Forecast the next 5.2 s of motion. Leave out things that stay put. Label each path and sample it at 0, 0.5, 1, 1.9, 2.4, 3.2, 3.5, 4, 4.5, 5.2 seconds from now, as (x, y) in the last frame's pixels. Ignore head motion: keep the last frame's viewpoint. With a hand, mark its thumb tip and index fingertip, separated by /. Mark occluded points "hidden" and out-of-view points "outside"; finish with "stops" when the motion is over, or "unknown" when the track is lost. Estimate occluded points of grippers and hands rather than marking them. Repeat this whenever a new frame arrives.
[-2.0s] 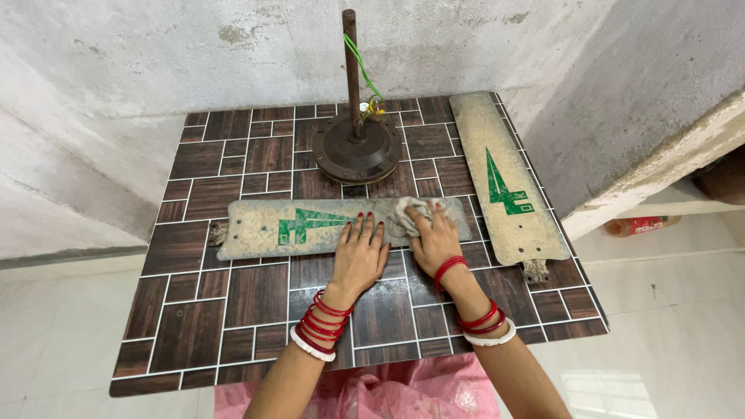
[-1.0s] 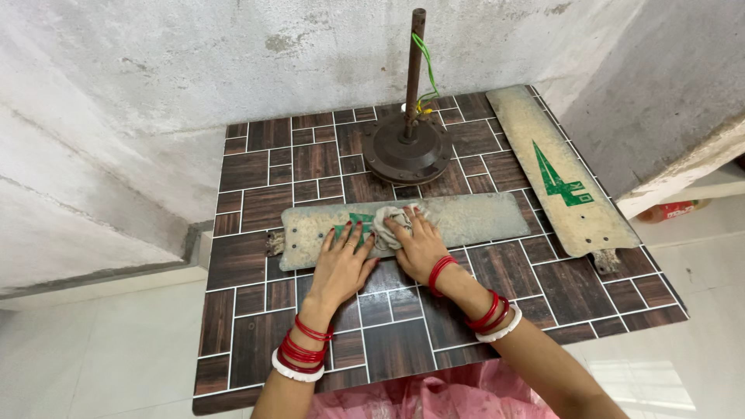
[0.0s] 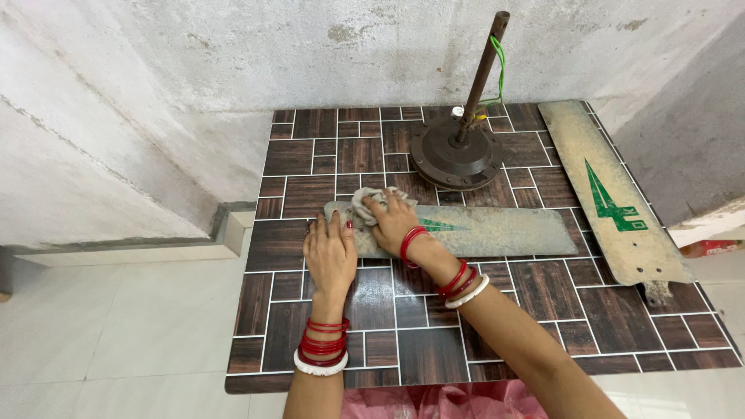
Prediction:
crumpled grey cleaning cloth: (375, 206) (341, 221) (362, 233) (475, 224) (515, 230) (548, 226) (528, 231) (505, 226) (425, 226) (357, 216)
left hand: (348, 225)/(334, 212) (319, 223)/(311, 204) (328, 223)/(323, 207) (438, 257)/(423, 232) (490, 264)/(471, 234) (516, 261)/(502, 235) (506, 262)/(493, 237) (465, 263)/(452, 235) (417, 258)/(408, 227) (364, 238)/(344, 221)
right hand: (372, 226)/(365, 198) (349, 246)/(328, 220) (369, 260)/(350, 229) (469, 247)/(466, 215) (508, 256)/(504, 223) (535, 250)/(535, 219) (526, 254)/(519, 224) (499, 248)/(496, 217) (425, 251)/(416, 219) (361, 243)/(348, 215)

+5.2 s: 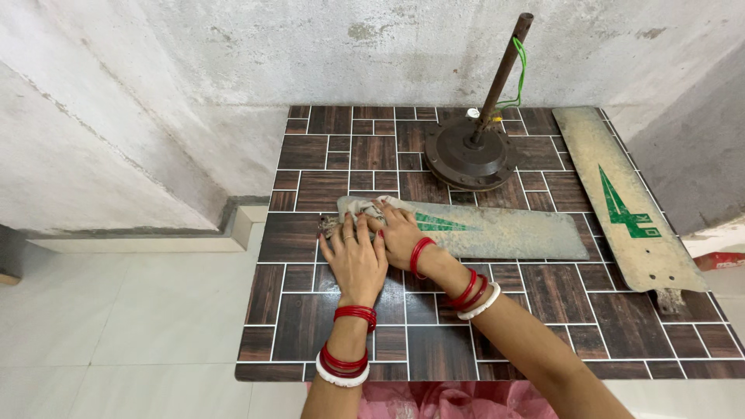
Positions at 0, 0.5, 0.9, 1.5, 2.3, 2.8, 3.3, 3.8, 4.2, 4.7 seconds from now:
crumpled grey cleaning cloth: (372, 212) (420, 225) (468, 232) (539, 235) (564, 229) (547, 226) (528, 228) (509, 225) (484, 225) (452, 230)
left hand: (380, 234)/(361, 216) (402, 246)/(391, 225) (454, 258)/(443, 237) (524, 258)/(511, 235) (556, 243)/(562, 226) (528, 237)/(535, 215) (509, 246)/(516, 221) (490, 242)/(496, 218) (464, 246)/(468, 219) (434, 247)/(435, 224)
right hand: (376, 239)/(364, 211) (420, 249)/(408, 219) (466, 256)/(456, 226) (531, 256)/(524, 225) (556, 253)/(557, 224) (538, 247)/(538, 220) (524, 253)/(520, 225) (504, 253)/(501, 225) (483, 256)/(477, 223) (452, 257)/(444, 226)

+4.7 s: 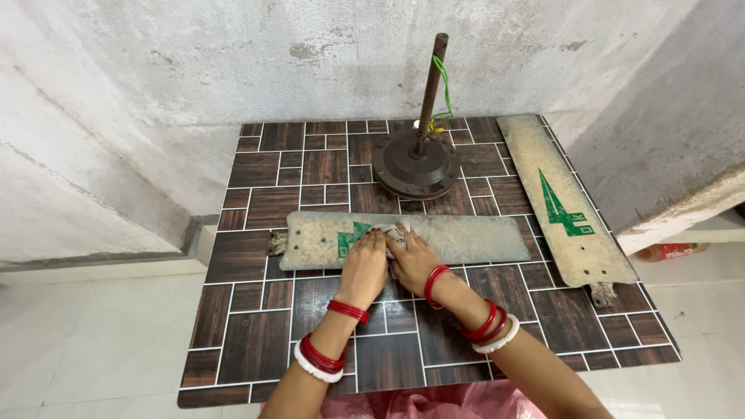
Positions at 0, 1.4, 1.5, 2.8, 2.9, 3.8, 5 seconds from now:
crumpled grey cleaning cloth: (395, 235) (291, 218) (287, 224) (343, 229) (352, 232) (428, 240) (496, 227)
left hand: (377, 253)/(378, 230) (226, 238)/(231, 218) (228, 237)/(232, 218) (293, 244)/(287, 226) (297, 246)/(288, 227) (406, 266)/(396, 245) (442, 265)/(443, 249)
right hand: (395, 262)/(386, 231) (292, 237)/(278, 216) (293, 245)/(272, 228) (350, 247)/(330, 226) (359, 254)/(337, 233) (431, 262)/(415, 238) (481, 246)/(483, 219)

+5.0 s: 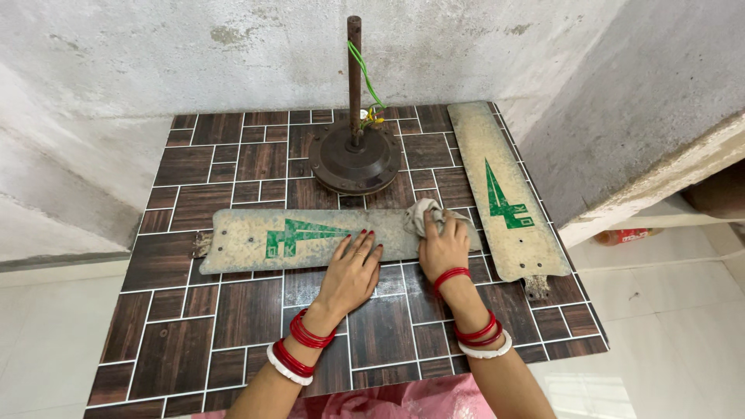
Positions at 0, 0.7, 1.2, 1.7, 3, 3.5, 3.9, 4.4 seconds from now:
crumpled grey cleaning cloth: (436, 220) (402, 229) (403, 229) (413, 224) (343, 223) (306, 226) (288, 214) (247, 218)
left hand: (377, 263)/(378, 246) (376, 264)/(377, 247) (375, 266)/(376, 248) (371, 262)/(368, 243) (296, 266)/(280, 243) (270, 253)/(263, 237) (199, 248)/(192, 230) (168, 254)/(174, 235)
right hand: (422, 241)/(424, 212) (396, 254)/(386, 227) (399, 253)/(391, 223) (410, 249)/(406, 219) (338, 247)/(330, 213) (301, 254)/(290, 220) (285, 243)/(268, 214) (253, 244)/(229, 221)

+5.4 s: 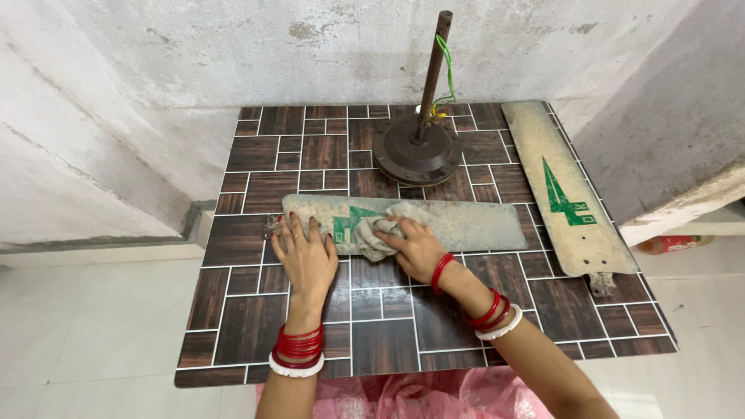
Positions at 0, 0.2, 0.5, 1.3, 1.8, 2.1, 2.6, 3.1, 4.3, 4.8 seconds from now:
crumpled grey cleaning cloth: (388, 232) (428, 222) (458, 226) (492, 227) (492, 227) (477, 231) (494, 224) (489, 226) (389, 210) (316, 209)
left hand: (329, 236)/(311, 220) (356, 238)/(342, 216) (413, 247)/(403, 223) (459, 243)/(453, 221) (454, 243)/(446, 222) (451, 242)/(443, 220) (449, 242)/(440, 220) (449, 242)/(438, 216) (340, 243)/(324, 217) (311, 234)/(300, 228)
right hand: (401, 252)/(378, 231) (432, 249)/(414, 222) (459, 252)/(447, 223) (486, 249)/(477, 222) (485, 248)/(481, 223) (479, 257)/(471, 230) (477, 255)/(477, 226) (482, 252)/(479, 224) (381, 235)/(379, 209) (325, 232)/(310, 211)

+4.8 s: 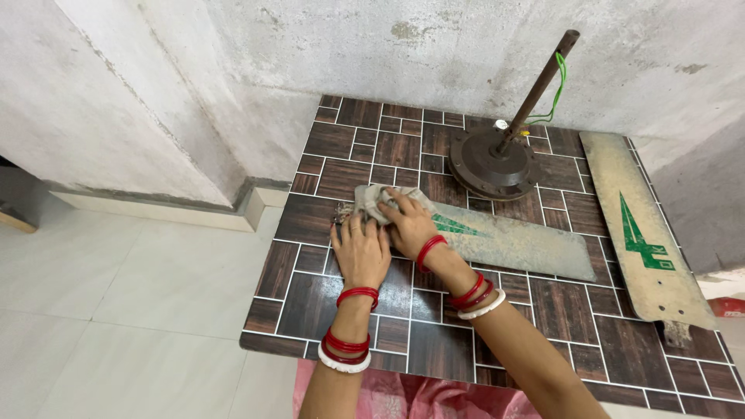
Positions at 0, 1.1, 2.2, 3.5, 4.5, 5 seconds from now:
crumpled grey cleaning cloth: (387, 203) (411, 218) (506, 249) (566, 244) (537, 245) (537, 242)
left hand: (382, 227)/(370, 219) (392, 230)/(380, 209) (472, 281)/(469, 254) (532, 280)/(530, 260) (510, 264)/(505, 252) (481, 254)/(475, 238)
right hand: (391, 227)/(381, 204) (419, 240)/(397, 218) (514, 275)/(495, 248) (552, 267)/(558, 240) (544, 271)/(533, 244) (543, 270)/(534, 243)

